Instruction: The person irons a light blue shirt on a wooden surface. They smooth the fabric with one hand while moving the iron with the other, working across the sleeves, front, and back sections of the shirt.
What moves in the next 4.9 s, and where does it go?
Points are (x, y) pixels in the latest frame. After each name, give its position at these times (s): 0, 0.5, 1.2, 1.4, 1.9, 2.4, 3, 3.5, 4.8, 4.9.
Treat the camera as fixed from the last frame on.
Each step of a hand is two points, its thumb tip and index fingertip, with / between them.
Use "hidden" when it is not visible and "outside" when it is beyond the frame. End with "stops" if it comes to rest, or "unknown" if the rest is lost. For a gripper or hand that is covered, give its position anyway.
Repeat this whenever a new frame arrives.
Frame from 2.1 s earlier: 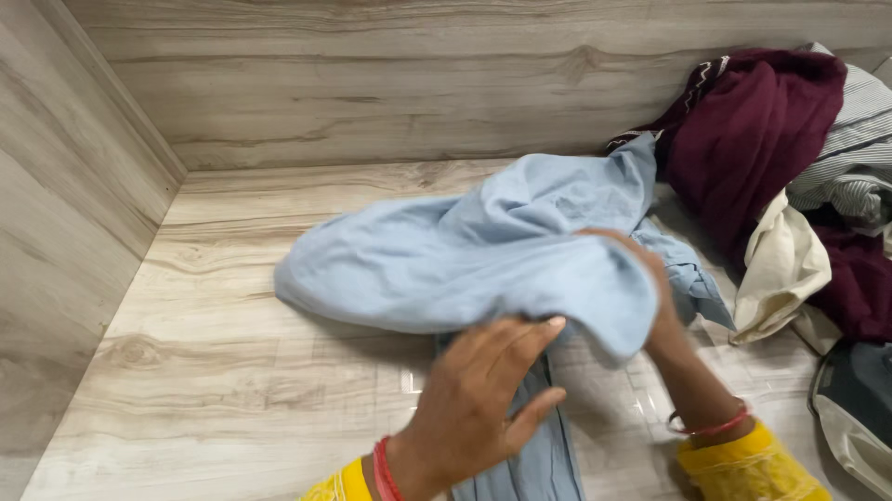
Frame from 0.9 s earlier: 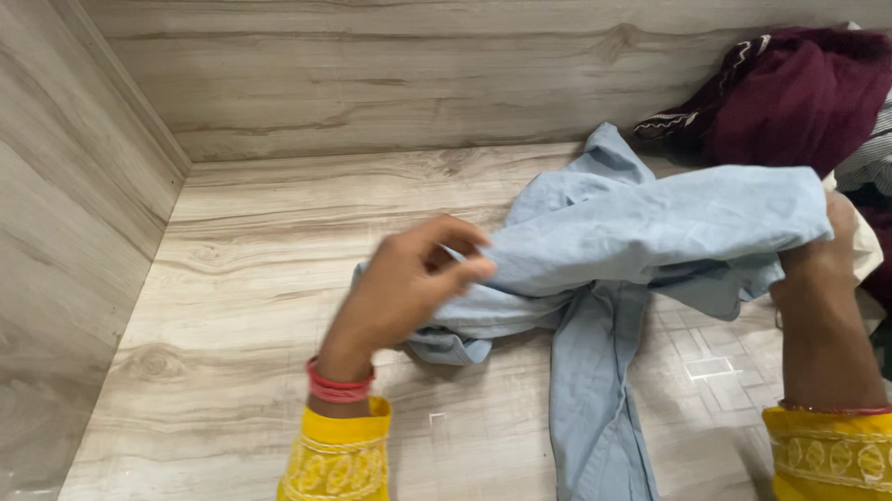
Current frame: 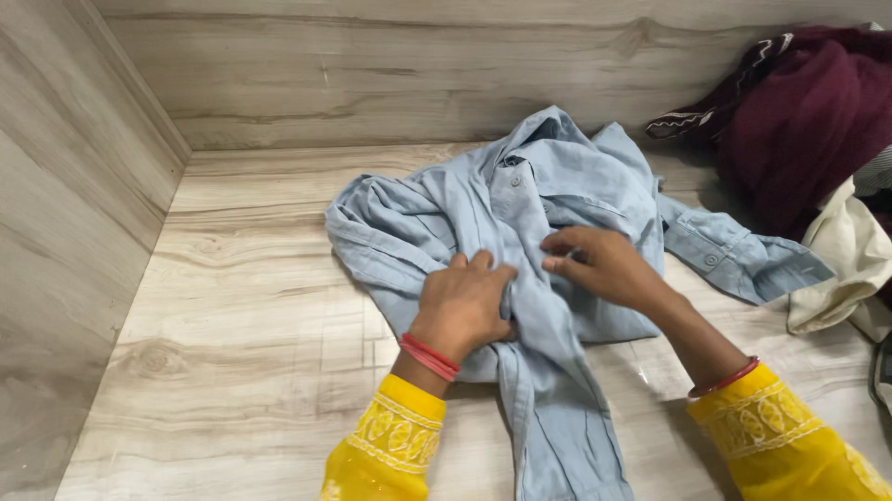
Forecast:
light blue shirt: (516, 244) (502, 266) (485, 241) (495, 242) (490, 224) (470, 227) (500, 251) (505, 291) (372, 251) (365, 253)
left hand: (511, 318)/(512, 264) (345, 185)/(306, 161) (403, 269)/(385, 235) (495, 302)/(486, 263) (443, 249)/(450, 231) (479, 310)/(484, 273) (466, 287)/(494, 247) (579, 415)/(611, 388) (448, 290)/(430, 248) (427, 311)/(429, 271)
right hand: (553, 260)/(549, 241) (580, 312)/(574, 280) (688, 208)/(691, 195) (626, 231)/(630, 220) (608, 259)/(601, 221) (646, 279)/(641, 261) (737, 238)/(724, 186) (749, 317)/(710, 288) (782, 254)/(786, 226) (723, 255)/(720, 235)

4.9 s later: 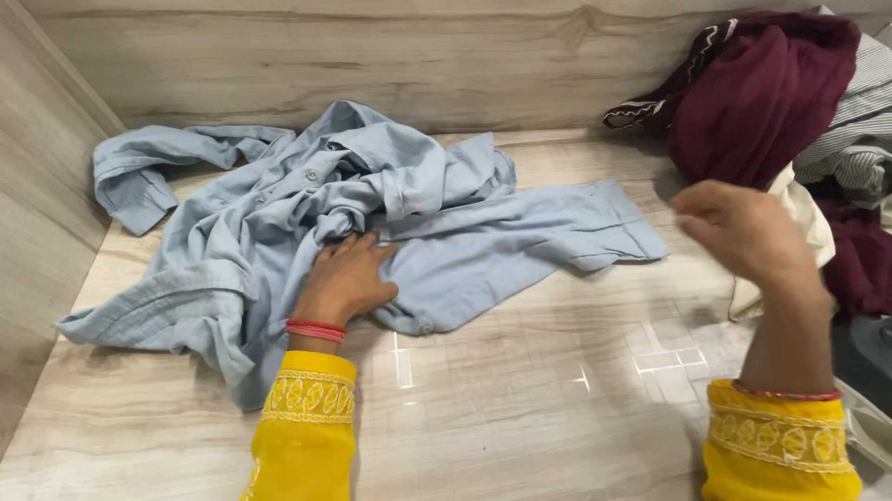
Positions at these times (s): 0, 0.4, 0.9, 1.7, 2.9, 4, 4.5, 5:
light blue shirt: (334, 230) (344, 249) (358, 256) (375, 257) (336, 254) stops
dark iron with white handle: (867, 376) (867, 376) outside outside (665, 280) (610, 269) (589, 304) (579, 290)
left hand: (390, 284)/(393, 246) (509, 339)/(515, 294) (622, 376)/(621, 330) (642, 326)/(629, 283) (531, 287)/(534, 252) (491, 265)/(499, 244) (480, 257)/(491, 246) (472, 247)/(486, 240)
right hand: (679, 227)/(679, 208) (598, 264)/(605, 260) outside outside (671, 264)/(679, 237) (619, 241)/(617, 230) (604, 274)/(589, 263) (594, 269)/(573, 255)

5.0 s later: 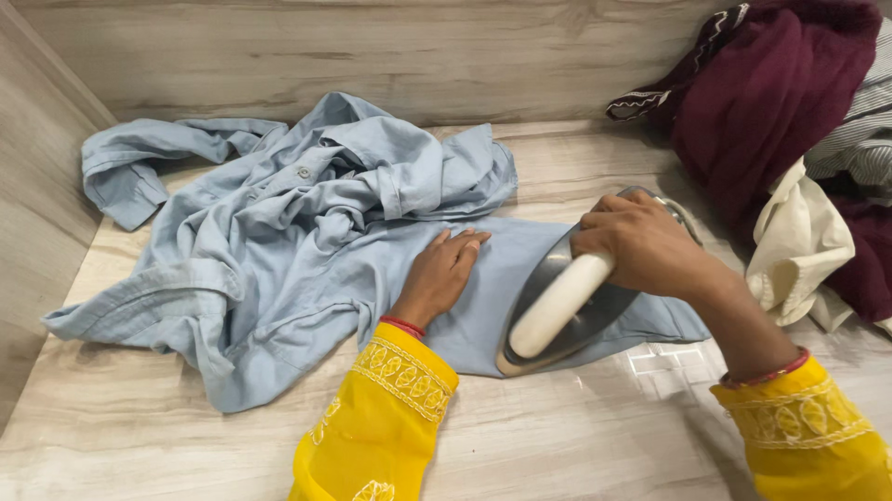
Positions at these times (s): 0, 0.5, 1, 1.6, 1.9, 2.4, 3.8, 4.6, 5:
light blue shirt: (332, 250) (332, 250) (332, 250) (332, 250) (332, 250) (332, 250) (353, 259) (353, 271) (345, 276)
dark iron with white handle: (585, 289) (557, 294) (647, 255) (687, 269) (684, 296) (659, 252) (771, 258) (598, 288) (601, 313)
left hand: (473, 243)/(487, 236) (458, 233)/(476, 232) (488, 271)/(493, 241) (492, 270)/(494, 233) (528, 289)/(528, 250) (511, 280)/(510, 244) (739, 394)/(727, 334) (479, 439)/(481, 420) (473, 348)/(467, 335)
right hand: (599, 267)/(578, 252) (535, 286)/(556, 253) (618, 220)/(656, 195) (668, 227)/(701, 206) (665, 284)/(671, 239) (626, 225)/(642, 189) (760, 229)/(798, 178) (573, 265)/(577, 223) (589, 324)/(572, 277)

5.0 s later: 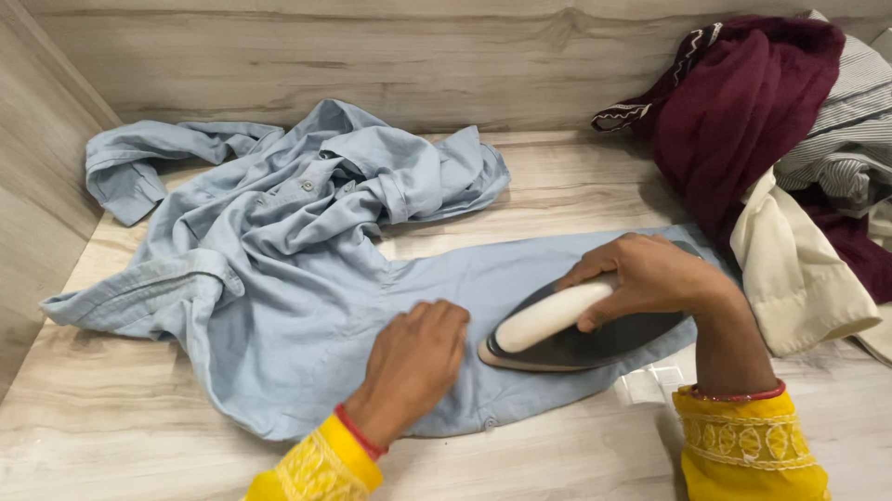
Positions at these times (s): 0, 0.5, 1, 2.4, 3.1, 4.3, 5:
light blue shirt: (341, 271) (345, 261) (345, 261) (345, 261) (382, 272) (375, 259) (375, 259)
dark iron with white handle: (585, 313) (600, 277) (577, 264) (584, 272) (710, 237) (568, 292) (536, 310)
left hand: (463, 344)/(457, 332) (446, 307)/(446, 268) (440, 305)/(446, 267) (483, 335)/(489, 293) (671, 378)/(660, 323) (442, 298)/(453, 267) (434, 298)/(448, 261)
right hand: (573, 323)/(559, 278) (574, 259)/(585, 228) (536, 242)/(559, 215) (557, 250)/(568, 217) (678, 204)/(709, 173) (537, 294)/(576, 259) (507, 346)/(530, 286)

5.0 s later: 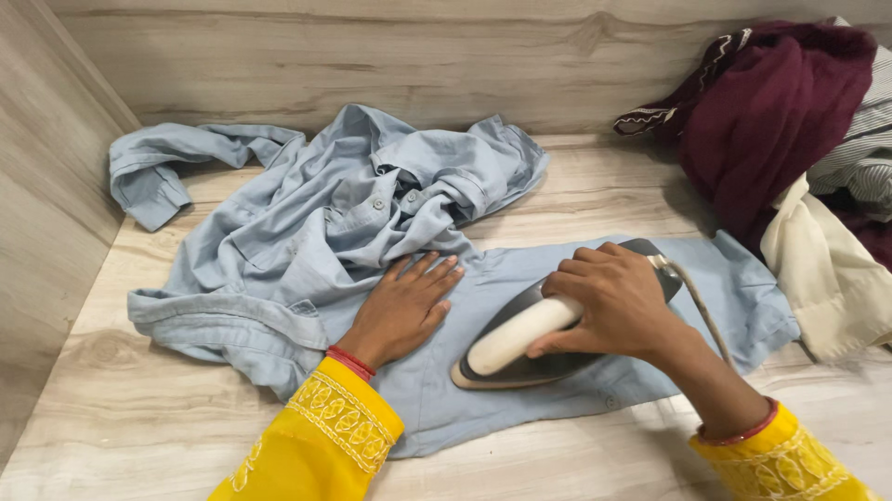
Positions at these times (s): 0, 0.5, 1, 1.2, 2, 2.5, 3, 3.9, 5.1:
light blue shirt: (387, 269) (387, 269) (387, 269) (387, 269) (387, 269) (387, 269) (387, 269) (379, 259) (336, 287)
dark iron with white handle: (557, 323) (510, 371) (518, 412) (572, 367) (601, 311) (621, 317) (598, 284) (665, 239) (701, 340)
left hand: (446, 308)/(459, 269) (444, 307)/(460, 271) (442, 309)/(458, 273) (443, 310)/(459, 273) (438, 312)/(454, 273) (432, 316)/(445, 275) (489, 277)/(502, 246) (482, 318)/(491, 275) (550, 346)/(523, 287)
right hand: (529, 361)/(550, 297) (511, 434)/(515, 358) (516, 479)/(519, 405) (565, 423)/(561, 356) (574, 320)/(588, 270) (607, 329)/(583, 286) (539, 274)/(543, 241) (624, 201)/(633, 165) (641, 274)/(637, 235)

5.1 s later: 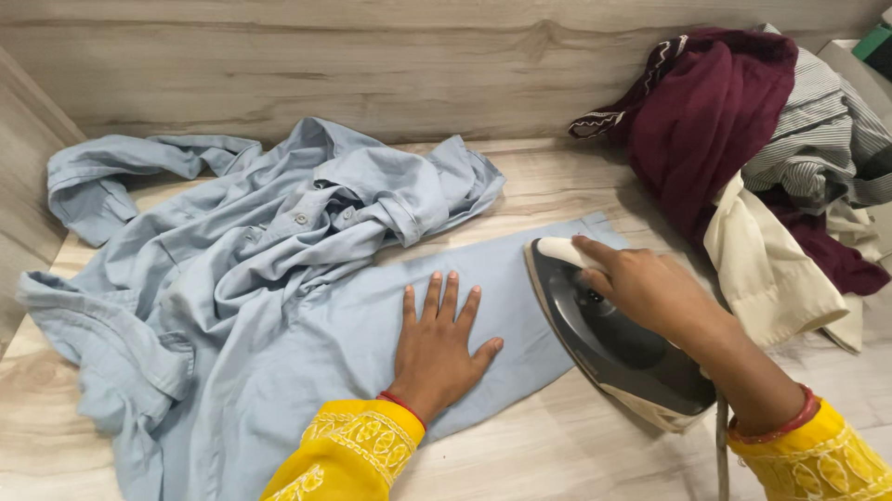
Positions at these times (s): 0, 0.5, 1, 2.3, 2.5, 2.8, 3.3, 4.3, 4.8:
light blue shirt: (286, 292) (286, 292) (286, 292) (286, 292) (290, 296) (283, 305) (258, 274) (386, 296) (394, 208)
dark iron with white handle: (620, 331) (633, 269) (743, 312) outside outside (871, 346) stops
left hand: (500, 344)/(474, 288) (500, 346)/(477, 289) (497, 349)/(477, 292) (645, 455)/(645, 390) (627, 464)/(642, 407) (536, 439)/(543, 430) (182, 428)/(200, 421) (314, 431)/(324, 400) (123, 133)/(134, 131)
right hand: (583, 272)/(580, 235) (601, 213)/(602, 189) (706, 271)/(750, 215) outside outside (836, 337)/(873, 327) (434, 261)/(430, 233) (740, 363)/(722, 351) (682, 117)/(676, 125)

